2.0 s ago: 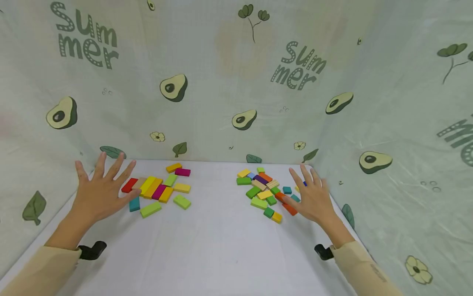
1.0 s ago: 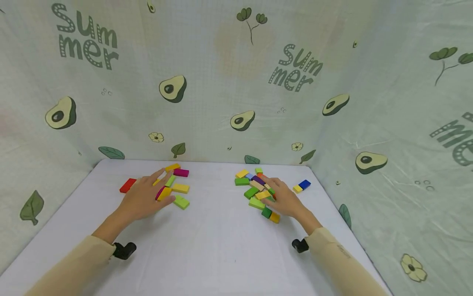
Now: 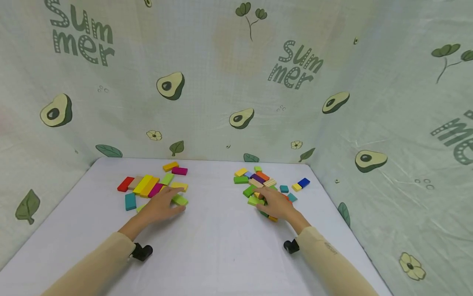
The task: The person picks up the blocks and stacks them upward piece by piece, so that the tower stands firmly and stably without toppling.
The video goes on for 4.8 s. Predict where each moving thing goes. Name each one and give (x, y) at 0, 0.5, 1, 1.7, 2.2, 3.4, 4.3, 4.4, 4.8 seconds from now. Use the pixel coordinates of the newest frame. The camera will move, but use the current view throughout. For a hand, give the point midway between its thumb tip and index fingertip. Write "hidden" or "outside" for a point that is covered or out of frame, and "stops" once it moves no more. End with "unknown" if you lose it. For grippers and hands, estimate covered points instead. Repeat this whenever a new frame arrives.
light green block: (180, 200) (180, 199) (182, 201) (185, 202) (192, 204) (200, 206) stops
light green block: (255, 201) (254, 203) (251, 206) (250, 206) (242, 205) (212, 207) stops
left hand: (183, 201) (182, 203) (184, 203) (186, 205) (193, 207) (201, 209) stops
right hand: (256, 201) (253, 206) (252, 210) (250, 210) (240, 207) (210, 210) (206, 209) (207, 209) (219, 203)

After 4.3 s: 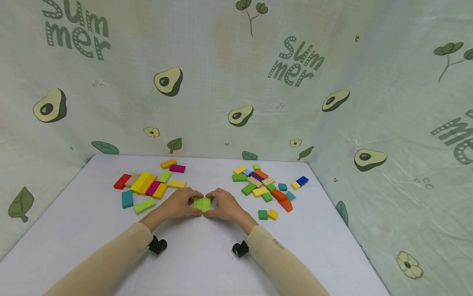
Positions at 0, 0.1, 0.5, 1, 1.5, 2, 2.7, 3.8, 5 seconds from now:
green block: (248, 189) (248, 189) (248, 189) (248, 189) (248, 190) (245, 191) (232, 199) (214, 205) (215, 205)
right hand: (204, 207) (205, 207) (217, 201) (247, 189) (247, 191) (244, 192) (231, 202) (212, 208) (224, 194)

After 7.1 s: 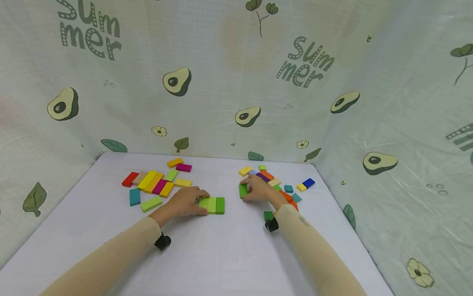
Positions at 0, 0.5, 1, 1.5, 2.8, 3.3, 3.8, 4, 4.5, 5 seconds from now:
green block: (243, 191) (235, 201) (231, 206) stops
pale yellow block: (266, 193) (266, 193) (266, 193) (266, 193) (266, 193) (265, 193) (261, 195) (256, 195) (240, 191) (230, 191)
right hand: (242, 193) (232, 204) (228, 208) (223, 208) (257, 197) (266, 198) (263, 198) (259, 198) (243, 193) (232, 193)

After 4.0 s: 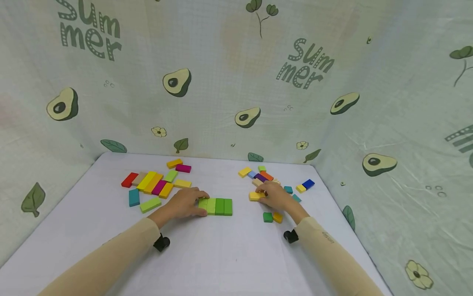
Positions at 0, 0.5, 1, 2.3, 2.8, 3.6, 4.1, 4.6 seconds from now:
pale yellow block: (256, 196) (240, 192) (230, 192) (210, 194) stops
right hand: (258, 199) (242, 194) (232, 193) (213, 195) (210, 195) (230, 189) (257, 185) (259, 185)

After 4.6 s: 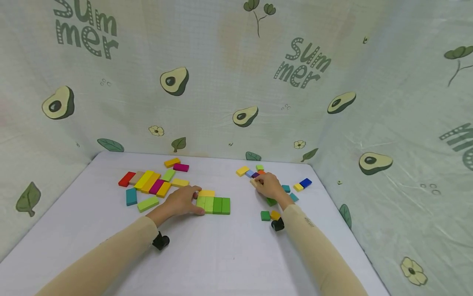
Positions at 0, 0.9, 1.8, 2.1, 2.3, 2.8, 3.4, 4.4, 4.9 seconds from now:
natural wood block: (254, 183) (241, 190) (227, 194) (223, 195) stops
right hand: (257, 184) (242, 190) (227, 195) (222, 196) (220, 197) (217, 205) (218, 207) stops

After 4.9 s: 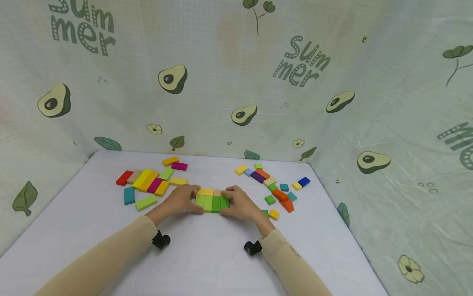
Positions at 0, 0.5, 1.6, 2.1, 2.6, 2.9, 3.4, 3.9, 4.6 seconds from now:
light green block: (146, 202) (146, 202) (146, 202) (147, 203) (168, 206) (188, 209) (205, 214) (212, 217) (218, 216)
left hand: (201, 202) (202, 202) (163, 200) (142, 209) (165, 212) (185, 213) (202, 218) (209, 221) (216, 219)

